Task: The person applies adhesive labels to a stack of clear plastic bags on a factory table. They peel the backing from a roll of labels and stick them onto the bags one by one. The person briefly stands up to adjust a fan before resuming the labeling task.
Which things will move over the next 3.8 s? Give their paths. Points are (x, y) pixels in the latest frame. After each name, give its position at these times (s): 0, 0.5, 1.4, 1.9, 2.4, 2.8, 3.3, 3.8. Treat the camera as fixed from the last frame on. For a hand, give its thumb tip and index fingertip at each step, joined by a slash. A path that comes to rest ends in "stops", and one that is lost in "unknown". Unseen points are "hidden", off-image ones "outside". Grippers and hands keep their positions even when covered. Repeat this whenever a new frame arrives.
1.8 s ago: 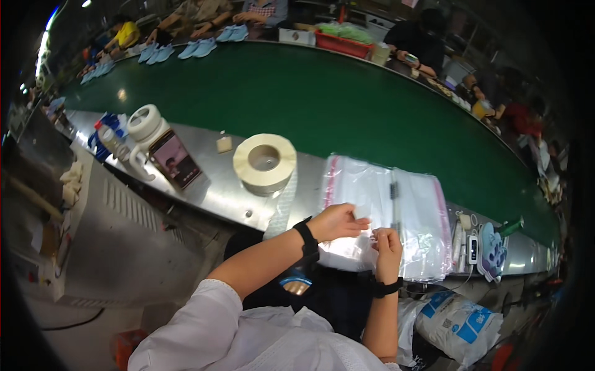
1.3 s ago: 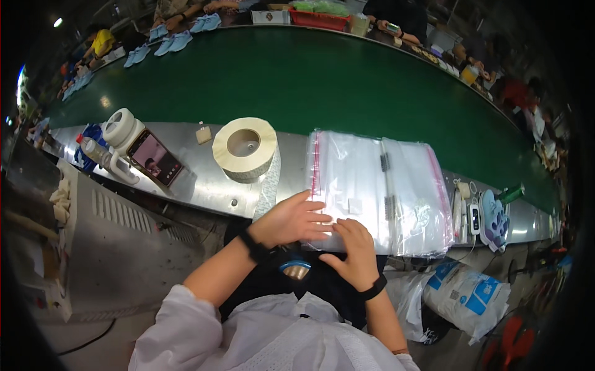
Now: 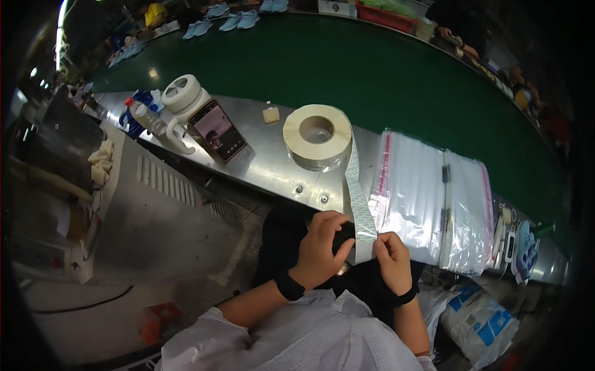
clear plastic bag with pink seal: (410, 195) (410, 195) (410, 190) (418, 182) (415, 194) (467, 209) stops
small white label: hidden (363, 221) (386, 240) (409, 199) hidden hidden hidden hidden
left hand: (350, 239)/(346, 216) (358, 221)/(356, 218) (380, 238)/(376, 229) (412, 191)/(413, 194) (364, 191)/(371, 198) (301, 221)/(297, 213) (353, 247)/(358, 246) (322, 163)/(325, 164)
right hand: (376, 241)/(374, 245) (366, 230)/(366, 235) (401, 211)/(408, 214) (445, 216)/(440, 215) (388, 237)/(396, 224) (486, 252)/(482, 253) (369, 252)/(362, 249) (381, 249)/(380, 252)

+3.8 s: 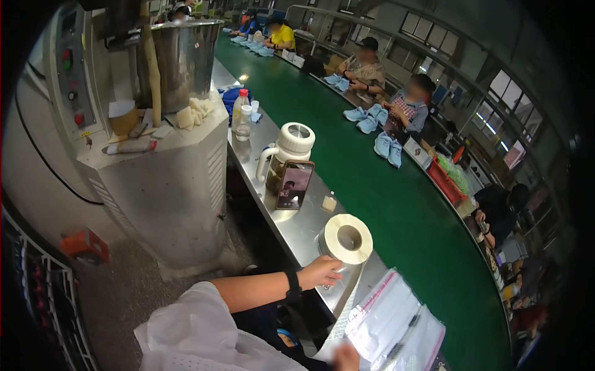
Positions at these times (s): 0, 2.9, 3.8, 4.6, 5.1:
clear plastic bag with pink seal: (381, 318) (386, 317) (385, 318) (412, 357) (412, 357)
small white label: hidden (387, 323) (379, 336) hidden hidden
left hand: (342, 264)/(342, 266) (395, 318)/(387, 323) (385, 320)/(376, 335) (263, 307)/(266, 291) (244, 306)/(243, 302)
right hand: (337, 348)/(335, 349) (380, 346)/(378, 345) (359, 351)/(380, 340) outside outside

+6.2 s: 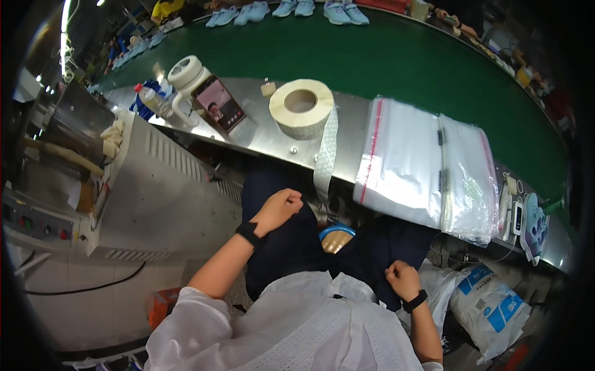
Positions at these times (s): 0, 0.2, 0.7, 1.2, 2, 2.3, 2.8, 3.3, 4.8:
clear plastic bag with pink seal: (402, 161) (402, 161) (402, 161) (402, 161) (402, 161) (403, 155) (403, 153) (403, 153) (470, 179)
small white label: hidden hidden hidden (324, 214) (348, 187) (366, 212) (407, 162) (407, 173) hidden
left hand: (301, 206)/(300, 198) (322, 196)/(319, 187) (316, 146)/(327, 152) (311, 214)/(314, 202) (340, 192)/(349, 181) (363, 210)/(370, 185) (404, 154)/(410, 161) (381, 156)/(387, 165) (333, 176)/(331, 161)
right hand: (387, 272)/(391, 274) (371, 265)/(375, 265) (354, 215)/(352, 224) (332, 220)/(339, 228) (366, 215)/(371, 218) (389, 185)/(399, 181) (433, 180)/(428, 182) (385, 210)/(395, 190) (353, 219)/(353, 220)

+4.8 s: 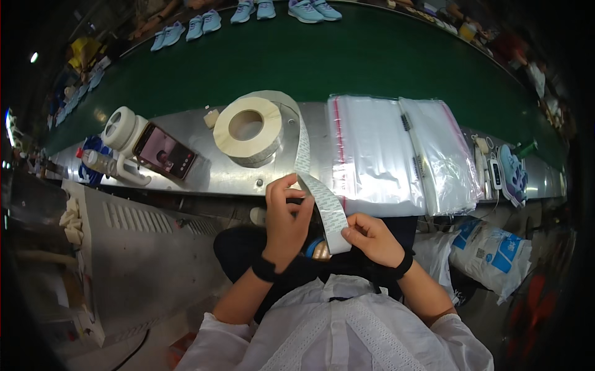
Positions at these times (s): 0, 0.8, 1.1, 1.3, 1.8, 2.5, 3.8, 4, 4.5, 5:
clear plastic bag with pink seal: (374, 155) (374, 155) (375, 149) (374, 152) (372, 149) (445, 157) (439, 154) stops
small white label: hidden (335, 203) (363, 215) (366, 188) (382, 165) hidden hidden hidden hidden hidden
left hand: (311, 201)/(304, 186) (329, 201)/(329, 198) (354, 210)/(351, 188) (358, 182)/(357, 175) (386, 156)/(390, 165) (285, 215)/(282, 212) (328, 230)/(332, 224) (319, 224)/(325, 223) (332, 234)/(324, 226) (327, 228)/(326, 225)
right hand: (342, 234)/(342, 235) (361, 213)/(365, 214) (366, 183)/(376, 183) (386, 181)/(385, 184) (390, 195)/(392, 177) (478, 196)/(477, 198) (341, 236)/(340, 233) (343, 232)/(337, 229) (331, 233)/(329, 229) (331, 235)/(332, 230)

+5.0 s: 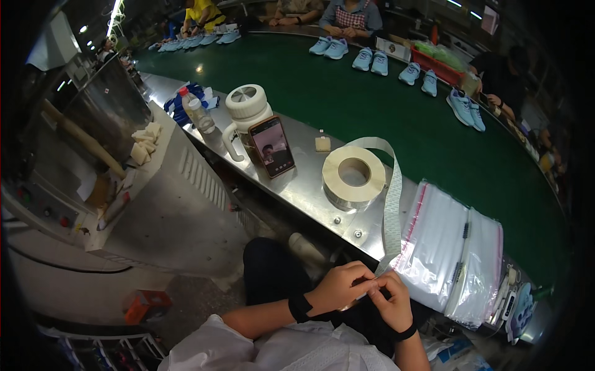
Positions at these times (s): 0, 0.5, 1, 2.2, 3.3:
clear plastic bag with pink seal: (431, 244) (431, 236) (433, 239) (476, 271) (481, 268)
small white label: (374, 281) (403, 288) (430, 265) hidden hidden
left hand: (371, 284)/(370, 281) (397, 280)/(400, 268) (429, 257)/(422, 263) (341, 264)/(341, 262) (373, 289)/(380, 278)
right hand: (370, 291)/(372, 288) (418, 275)/(424, 273) (431, 269)/(429, 271) (486, 320)/(484, 322) (383, 287)/(380, 285)

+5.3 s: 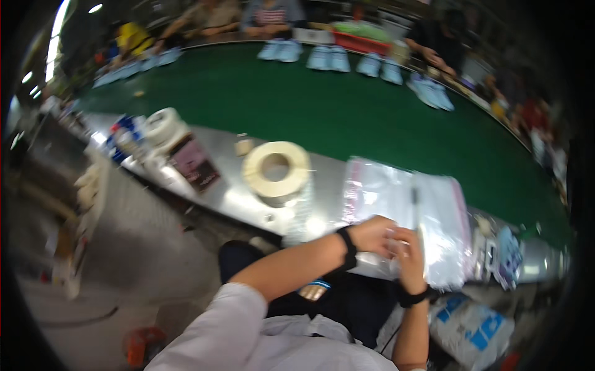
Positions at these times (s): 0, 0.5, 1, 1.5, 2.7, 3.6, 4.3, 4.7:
clear plastic bag with pink seal: (379, 213) (375, 219) (445, 232) (444, 228) (444, 228) (444, 228) (444, 228) hidden
clear plastic bag with pink seal: hidden hidden (375, 221) (375, 221) (374, 213) (382, 213) (389, 218) (440, 233)
small white label: (394, 234) (382, 236) hidden hidden hidden hidden hidden hidden
small white label: hidden hidden hidden hidden (355, 276) (390, 236) (402, 243) hidden
left hand: (395, 227)/(400, 237) (258, 247)/(271, 248) (304, 259)/(308, 263) (310, 238)/(318, 241) (348, 269)/(351, 250) (392, 226)/(391, 231) (263, 244)/(268, 243) (303, 263)/(309, 260)
right hand: (396, 245)/(395, 238) (377, 249)/(375, 251) (463, 275)/(466, 272) (326, 286)/(324, 285) (366, 249)/(376, 243) (411, 240)/(405, 240) (419, 239)/(414, 239) (456, 279)/(456, 280)

